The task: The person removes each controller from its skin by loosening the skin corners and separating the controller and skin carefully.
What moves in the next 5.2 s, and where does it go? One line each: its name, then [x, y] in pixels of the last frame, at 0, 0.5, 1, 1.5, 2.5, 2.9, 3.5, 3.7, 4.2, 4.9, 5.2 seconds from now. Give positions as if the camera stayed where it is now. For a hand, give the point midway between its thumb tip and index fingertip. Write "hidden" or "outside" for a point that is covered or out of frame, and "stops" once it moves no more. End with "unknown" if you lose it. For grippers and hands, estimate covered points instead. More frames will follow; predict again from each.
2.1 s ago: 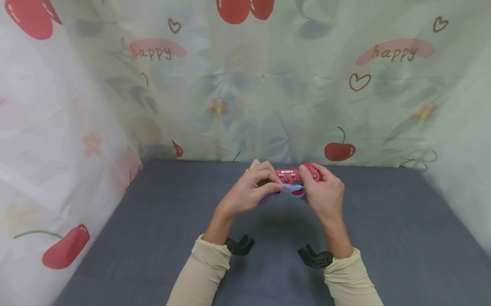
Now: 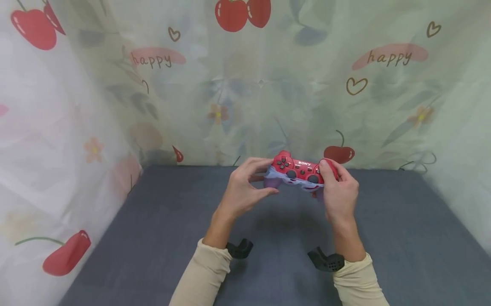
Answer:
red game controller: [302, 171] [301, 176] [298, 174] [284, 165] [280, 159] [279, 159] [285, 167] [284, 169] [285, 171] [285, 174] [282, 176]
pale blue silicone controller skin: [297, 183] [297, 189] [295, 186] [283, 175] [280, 167] [279, 167] [285, 175] [284, 177] [284, 180] [285, 182] [281, 183]
left hand: [275, 177] [275, 190] [271, 185] [259, 179] [254, 169] [253, 170] [256, 182] [256, 185] stops
right hand: [320, 160] [316, 163] [313, 164] [302, 168] [301, 170] [300, 171] [308, 180] [308, 185] [307, 189] [306, 191] [301, 193]

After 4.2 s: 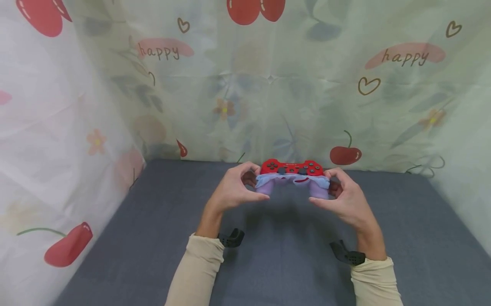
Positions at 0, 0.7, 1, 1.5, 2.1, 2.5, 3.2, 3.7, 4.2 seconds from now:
red game controller: [292, 171] [292, 173] [288, 175] [285, 182] [282, 187] stops
pale blue silicone controller skin: [292, 179] [291, 182] [288, 183] [285, 189] [282, 194] [282, 195] [284, 192] [284, 192] [285, 197]
left hand: [264, 186] [266, 188] [263, 187] [262, 194] [260, 199] [261, 199] [263, 193] [262, 193] [263, 198]
right hand: [315, 189] [313, 191] [307, 193] [303, 196] [299, 201] [300, 203] [304, 195] [303, 196] [303, 201]

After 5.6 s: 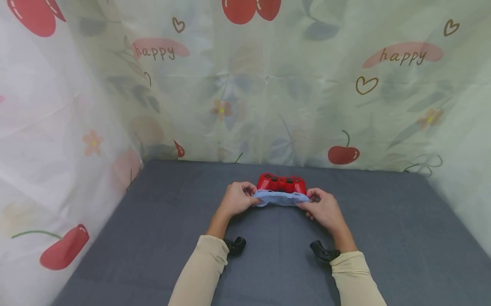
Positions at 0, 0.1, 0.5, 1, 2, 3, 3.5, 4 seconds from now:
pale blue silicone controller skin: [282, 198] [282, 198] [281, 198] [281, 195] [285, 189] [279, 204] [277, 217] [276, 219]
left hand: [259, 196] [259, 196] [260, 196] [257, 191] [265, 181] [262, 194] [259, 206] [259, 209]
right hand: [299, 199] [300, 199] [298, 196] [298, 193] [298, 183] [298, 199] [294, 208] [292, 212]

